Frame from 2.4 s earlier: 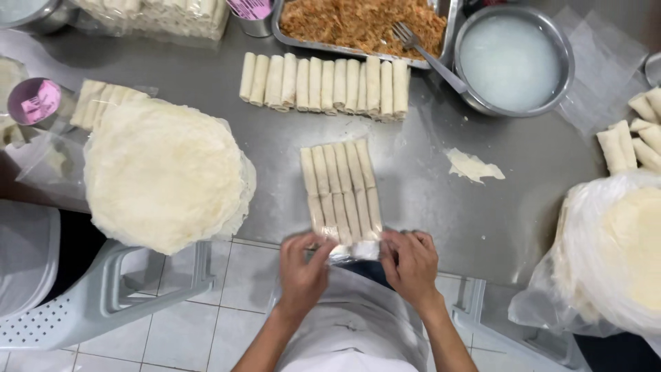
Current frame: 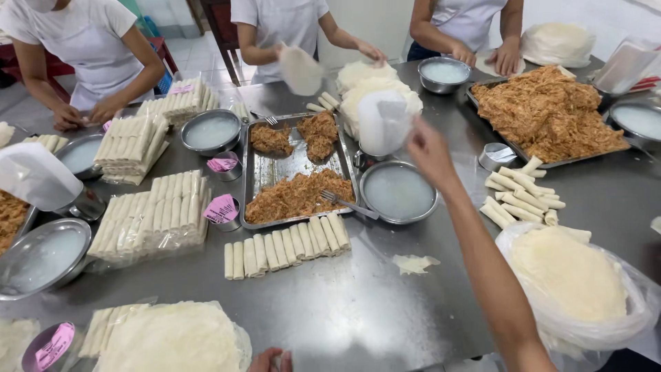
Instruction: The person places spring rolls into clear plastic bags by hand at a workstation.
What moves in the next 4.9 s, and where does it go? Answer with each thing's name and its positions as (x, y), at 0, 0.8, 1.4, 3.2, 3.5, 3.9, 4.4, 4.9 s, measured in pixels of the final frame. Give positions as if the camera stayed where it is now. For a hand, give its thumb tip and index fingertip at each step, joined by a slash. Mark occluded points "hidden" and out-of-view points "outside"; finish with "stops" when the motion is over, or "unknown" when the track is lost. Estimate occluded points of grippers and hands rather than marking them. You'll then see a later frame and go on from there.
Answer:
clear plastic bag: hidden (349, 366) (353, 334) (331, 301) (343, 315) (358, 319) (347, 316) (335, 331)
right hand: (401, 158)/(407, 151) (373, 355)/(365, 351) (373, 318)/(367, 320) (348, 274)/(327, 258) (382, 329)/(340, 274) (402, 371)/(373, 353) outside/(384, 354) (329, 293)/(316, 273)

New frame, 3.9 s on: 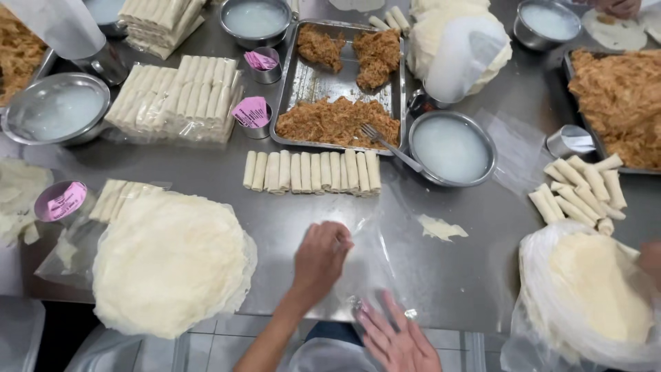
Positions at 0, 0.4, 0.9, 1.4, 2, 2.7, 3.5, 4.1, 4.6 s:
clear plastic bag: (380, 263) (367, 256) (355, 268) stops
bunch of six spring rolls: hidden hidden hidden (246, 155) (289, 180) (321, 176) (324, 178) (295, 188) (311, 193)
left hand: (354, 245)/(348, 243) (372, 280)/(366, 248) (220, 176)/(210, 166) (251, 161)/(247, 164) (286, 171)/(291, 165) (320, 178)/(325, 167) (324, 180)/(327, 169) (303, 173)/(313, 169) (327, 186)/(326, 182)
right hand: (408, 325)/(383, 299) (416, 335)/(392, 302) (362, 230)/(354, 205) (377, 164)/(374, 155) (347, 175)/(362, 173) (327, 186)/(334, 163) (326, 197)/(333, 167) (355, 186)/(367, 179) (327, 200)/(325, 175)

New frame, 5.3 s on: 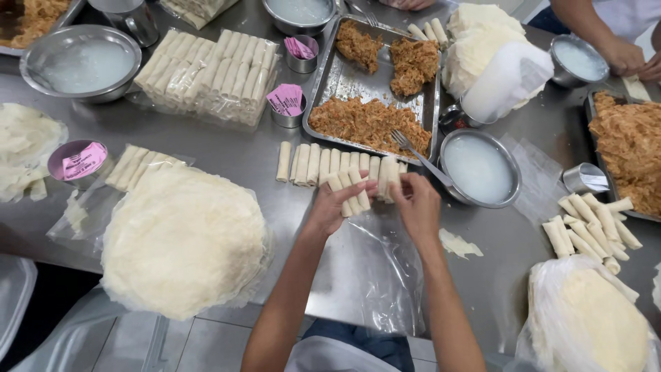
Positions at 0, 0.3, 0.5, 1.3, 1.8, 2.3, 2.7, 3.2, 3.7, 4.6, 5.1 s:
bunch of six spring rolls: (349, 192) (355, 189) (357, 189) (325, 176) (233, 175) (308, 171) (312, 172) (299, 171) (191, 225) (313, 231) (377, 273)
left hand: (369, 190)/(367, 177) (370, 191)/(365, 177) (372, 190)/(367, 176) (339, 173)/(329, 163) (233, 165)/(228, 161) (322, 167)/(314, 160) (325, 170)/(319, 161) (314, 168)/(307, 158) (201, 214)/(194, 199) (328, 234)/(322, 235) (394, 288)/(395, 264)
right hand: (392, 190)/(396, 184) (378, 198)/(378, 178) (381, 198)/(386, 174) (355, 184)/(355, 156) (311, 168)/(299, 170) (332, 174)/(328, 155) (334, 176)/(331, 168) (319, 184)/(315, 149) (305, 147)/(279, 148) (352, 234)/(345, 206) (417, 286)/(418, 244)

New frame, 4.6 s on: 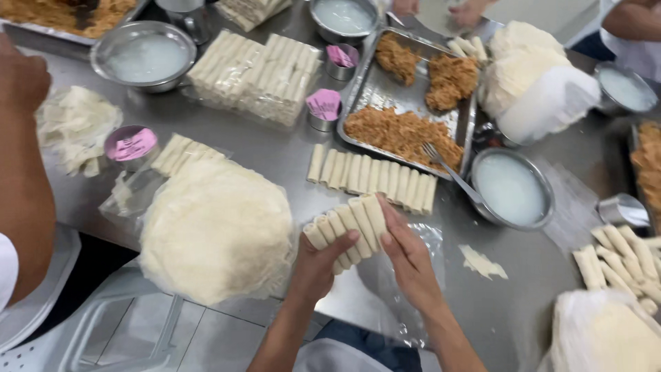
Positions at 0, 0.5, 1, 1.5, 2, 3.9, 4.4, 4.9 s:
clear plastic bag: (411, 284) (411, 284) (411, 284) (411, 284) (407, 300) (413, 248) (498, 282) (505, 265)
bunch of six spring rolls: (347, 231) (407, 279) (482, 301) (504, 309) outside (428, 249) (517, 285) (532, 256)
left hand: (361, 235)/(356, 236) (424, 295)/(426, 273) (498, 304)/(492, 254) (495, 326)/(475, 251) (402, 347)/(385, 358) (463, 334)/(466, 326) (455, 332)/(451, 321) (452, 342)/(438, 297)
right hand: (385, 239)/(379, 210) (447, 297)/(450, 256) (489, 344)/(519, 307) (503, 347)/(543, 326) outside/(419, 367) (457, 314)/(467, 255) (564, 330)/(548, 283) (499, 288)/(568, 287)

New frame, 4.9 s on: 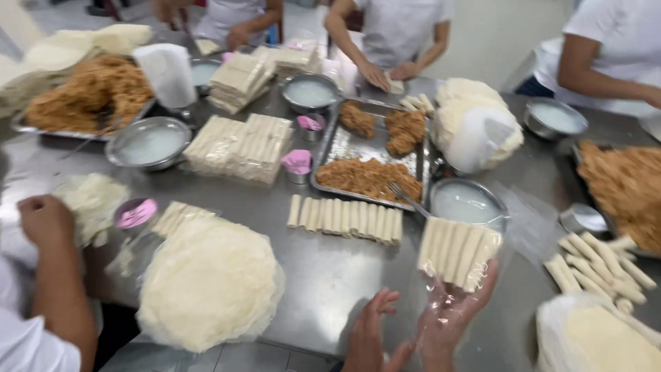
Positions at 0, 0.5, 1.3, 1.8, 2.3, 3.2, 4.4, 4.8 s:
clear plastic bag: (456, 271) (401, 314) (417, 324) (408, 313) (393, 312) (374, 282) (371, 288) (370, 286)
bunch of six spring rolls: (459, 253) (388, 299) (387, 315) (380, 302) (371, 296) (367, 268) stops
left hand: (408, 341)/(393, 305) (403, 362)/(401, 356) (392, 315)/(390, 286) (383, 310)/(384, 275) (370, 305)/(369, 269) (362, 282)/(357, 255) unknown
right hand: (438, 286)/(491, 274) (412, 317)/(420, 294) (419, 345)/(418, 322) (396, 346)/(394, 336) (389, 345)/(379, 330) (374, 325)/(363, 299) (369, 315)/(362, 305) (367, 316)/(359, 305)

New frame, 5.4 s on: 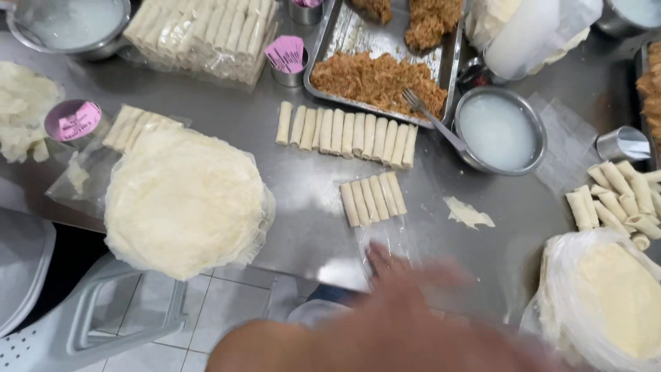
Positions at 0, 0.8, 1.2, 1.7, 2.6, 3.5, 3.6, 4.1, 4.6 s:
small bunch of spring rolls: hidden (307, 128) (294, 132) (234, 135) (316, 117) (315, 132) (315, 134) (347, 138) (323, 139)
right hand: (377, 287)/(366, 259) (322, 122)/(329, 120) (284, 109)/(290, 104) (293, 122)/(280, 120) (318, 121)/(315, 104) (312, 160)/(331, 104) (314, 174)/(333, 117) (349, 155)/(358, 126) (344, 179)/(355, 142)

